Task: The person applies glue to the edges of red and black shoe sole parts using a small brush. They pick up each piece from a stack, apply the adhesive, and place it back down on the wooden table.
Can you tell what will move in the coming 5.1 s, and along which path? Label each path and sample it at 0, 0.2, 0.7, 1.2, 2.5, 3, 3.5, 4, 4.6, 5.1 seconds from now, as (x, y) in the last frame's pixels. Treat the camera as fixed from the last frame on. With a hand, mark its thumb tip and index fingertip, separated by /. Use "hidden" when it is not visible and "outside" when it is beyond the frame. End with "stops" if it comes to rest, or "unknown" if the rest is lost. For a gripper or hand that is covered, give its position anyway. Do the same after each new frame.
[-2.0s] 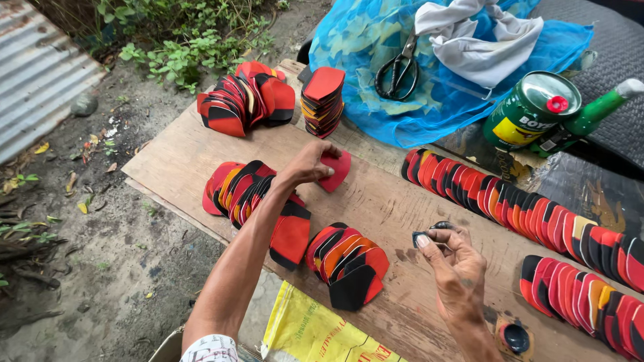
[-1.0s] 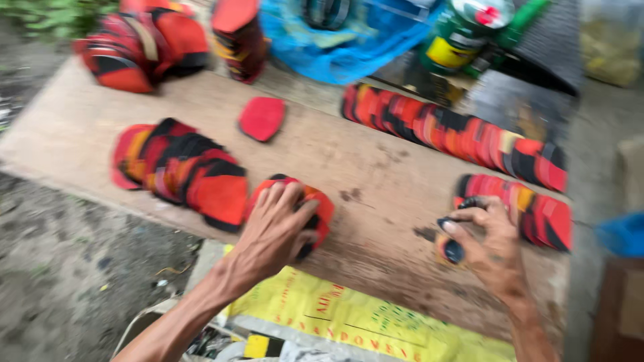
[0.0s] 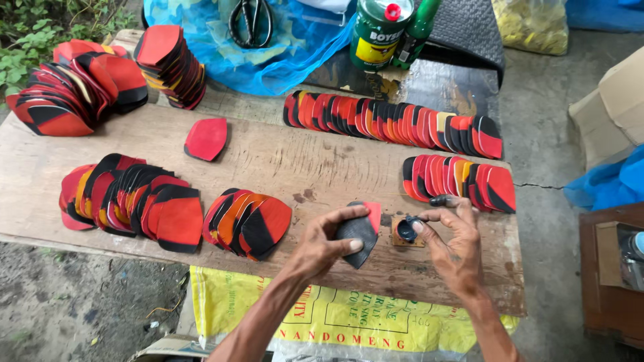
black sole piece with red tip: (359, 233) (378, 226) (383, 231) (383, 236) (376, 206) (374, 202) (374, 203) (378, 225) (343, 206) (219, 133)
small black glue applicator: (413, 221) (413, 222) (407, 220) (413, 211) (388, 220) (387, 225) (385, 233) (402, 203) (411, 191) (328, 168)
left hand: (362, 247)/(366, 211) (377, 237)/(384, 201) (380, 242)/(389, 204) (379, 247)/(390, 210) (374, 215)/(378, 181) (375, 211)/(376, 175) (374, 212)/(376, 177) (375, 239)/(386, 197) (343, 221)/(354, 185) (223, 140)/(218, 118)
right hand: (416, 229)/(422, 220) (419, 225)/(419, 218) (411, 223)/(411, 221) (418, 213)/(418, 206) (392, 224)/(392, 218) (388, 231)/(388, 225) (388, 239)/(389, 231) (406, 207)/(407, 198) (419, 197)/(417, 186) (333, 171)/(333, 163)

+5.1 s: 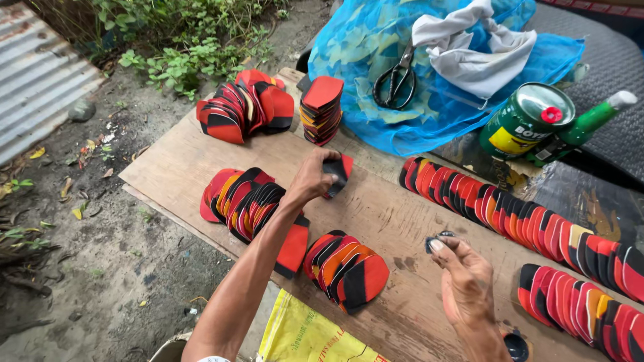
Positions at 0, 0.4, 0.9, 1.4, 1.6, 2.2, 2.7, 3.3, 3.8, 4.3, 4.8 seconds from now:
red sole piece with black end: (364, 282) (364, 282) (364, 282) (372, 273) (391, 280) (458, 309) (483, 315) (486, 338) (485, 339) (492, 318) (495, 310)
small black glue applicator: (432, 243) (415, 245) (441, 258) (499, 325) (499, 329) (524, 335) (498, 329) (520, 317) (523, 316) (497, 330) (492, 333)
left hand: (333, 178)/(334, 157) (330, 187)/(335, 169) (346, 183)/(343, 173) (359, 273)/(376, 258) (384, 280)/(397, 253) (458, 319)/(466, 283) (479, 325)/(487, 287) (472, 344)/(493, 310) (470, 345)/(492, 310) (483, 333)/(494, 287) (485, 333)/(495, 276)
right hand: (438, 248)/(438, 240) (419, 249)/(421, 241) (448, 264)/(449, 254) (505, 329)/(501, 315) (507, 340)/(503, 326) (526, 342)/(536, 334) (502, 335)/(502, 328) (526, 319)/(527, 312) (530, 320)/(530, 313) (501, 337)/(500, 331) (498, 339)/(497, 333)

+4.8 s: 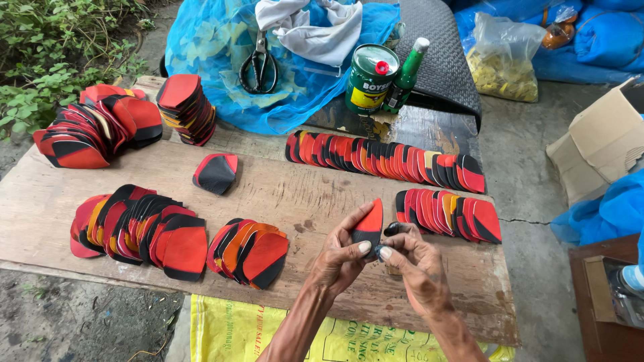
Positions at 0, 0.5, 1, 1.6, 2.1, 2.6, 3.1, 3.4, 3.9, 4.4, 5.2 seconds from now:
red sole piece with black end: (368, 229) (368, 221) (367, 222) (370, 226) (367, 226) (371, 237) (363, 222) (359, 218) (343, 208) (231, 166) (220, 167)
small black glue applicator: (381, 251) (379, 244) (386, 241) (382, 241) (390, 240) (390, 232) (384, 239) (371, 246) (395, 236) (347, 205) (333, 197)
left hand: (364, 250)/(372, 205) (367, 242)/(369, 199) (364, 245)/(370, 200) (364, 250)/(374, 202) (360, 248)/(368, 204) (364, 261)/(375, 213) (358, 248)/(365, 199) (357, 242)/(360, 194) (341, 220)/(343, 184) (224, 174)/(227, 145) (224, 173)/(219, 154)
right hand: (387, 254)/(386, 250) (385, 251)/(384, 247) (389, 247)/(389, 242) (385, 245)/(385, 240) (391, 242)/(392, 235) (396, 234)/(394, 227) (391, 243)/(390, 237) (377, 250)/(378, 245) (401, 237)/(402, 229) (361, 203)/(355, 200) (340, 199)/(340, 192)

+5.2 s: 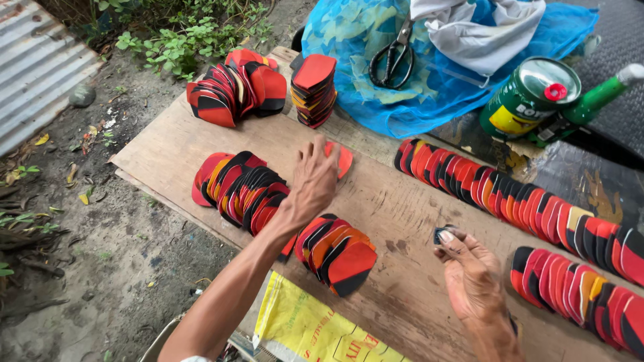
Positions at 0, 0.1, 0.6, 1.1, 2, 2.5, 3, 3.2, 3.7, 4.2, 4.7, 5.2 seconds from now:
red sole piece with black diagonal edge: (351, 267) (351, 267) (371, 274) (449, 294) (485, 323) (489, 319) (502, 306) (506, 303) (506, 287) (511, 290) (510, 321) (365, 161)
small black glue applicator: (441, 235) (451, 239) (502, 320) (511, 329) (539, 310) (531, 310) (514, 314) (520, 315) (510, 315) (515, 313) (552, 298) (528, 313)
left hand: (333, 172)/(334, 153) (351, 216)/(355, 203) (368, 284)/(381, 262) (460, 315)/(464, 279) (479, 340)/(501, 307) (484, 336)/(503, 300) (499, 329)/(513, 280) (503, 330)/(514, 276) (505, 309)/(510, 259) (507, 314)/(512, 262) (490, 341)/(518, 294) (360, 171)/(367, 149)
right hand: (450, 241)/(450, 232) (460, 246)/(461, 236) (510, 329)/(505, 315) (516, 337)/(522, 325) (548, 318)/(547, 308) (537, 319)/(535, 312) (516, 323)/(514, 317) (523, 323)/(520, 316) (516, 324)/(513, 316) (521, 320)/(521, 313) (561, 307)/(566, 298) (533, 320)/(539, 313)

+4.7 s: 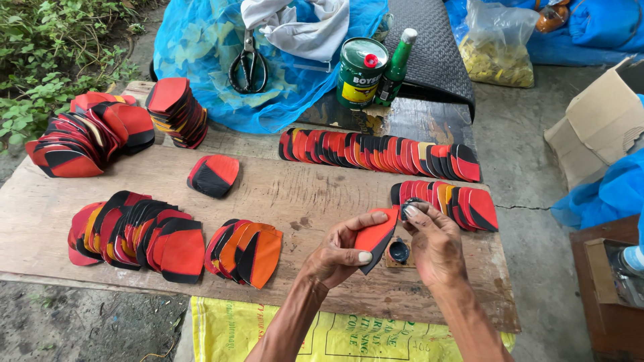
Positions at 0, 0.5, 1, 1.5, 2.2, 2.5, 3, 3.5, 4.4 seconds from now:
red sole piece with black diagonal edge: (375, 238) (234, 161) (225, 170) (221, 173) (210, 177) (200, 171) stops
orange and black sole piece: (261, 257) (261, 257) (261, 257) (261, 257) (261, 257) (261, 257) (266, 247) (334, 239) (361, 250)
small black glue applicator: (406, 210) (408, 232) (381, 230) (379, 232) (381, 232) (394, 237) (385, 240) (393, 236) (389, 221)
left hand: (366, 261)/(381, 217) (237, 172)/(235, 151) (223, 182)/(229, 164) (218, 180)/(187, 163) (206, 184)/(176, 163) (241, 203)/(234, 178) (260, 253)/(265, 228) (339, 245)/(339, 218) (358, 260)/(368, 231)
right hand: (413, 213)/(414, 206) (411, 235)/(415, 228) (383, 232)/(389, 224) (382, 233)/(386, 224) (383, 234)/(387, 227) (399, 239)/(395, 228) (393, 246)/(386, 237) (395, 241)/(399, 235) (394, 223)/(393, 218)

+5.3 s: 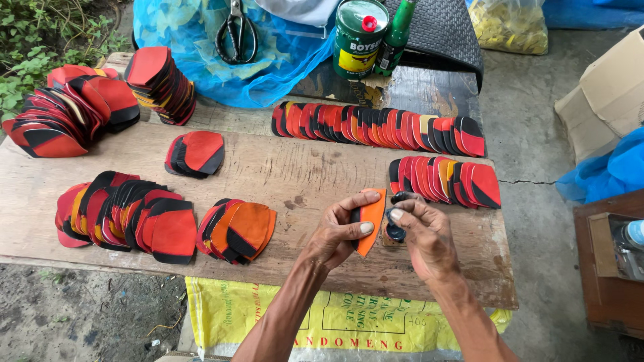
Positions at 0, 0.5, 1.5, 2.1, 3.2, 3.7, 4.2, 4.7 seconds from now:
orange and black sole piece: (369, 221) (368, 218) (366, 202) (361, 200) (369, 217) (373, 230) (352, 195) (235, 151)
small black glue applicator: (391, 214) (388, 213) (381, 219) (379, 219) (399, 199) (401, 197) (369, 225) (377, 208)
left hand: (369, 228)/(375, 197) (370, 227)/(375, 192) (367, 223)/(370, 178) (364, 219)/(366, 175) (363, 242)/(377, 190) (358, 252)/(384, 208) (353, 216)/(357, 171) (249, 157)/(240, 133)
right hand: (397, 216)/(394, 213) (394, 215)/(391, 212) (386, 221)/(384, 215) (385, 224)/(384, 219) (403, 201)/(403, 195) (412, 198)/(409, 191) (377, 227)/(376, 222) (383, 211)/(383, 203)

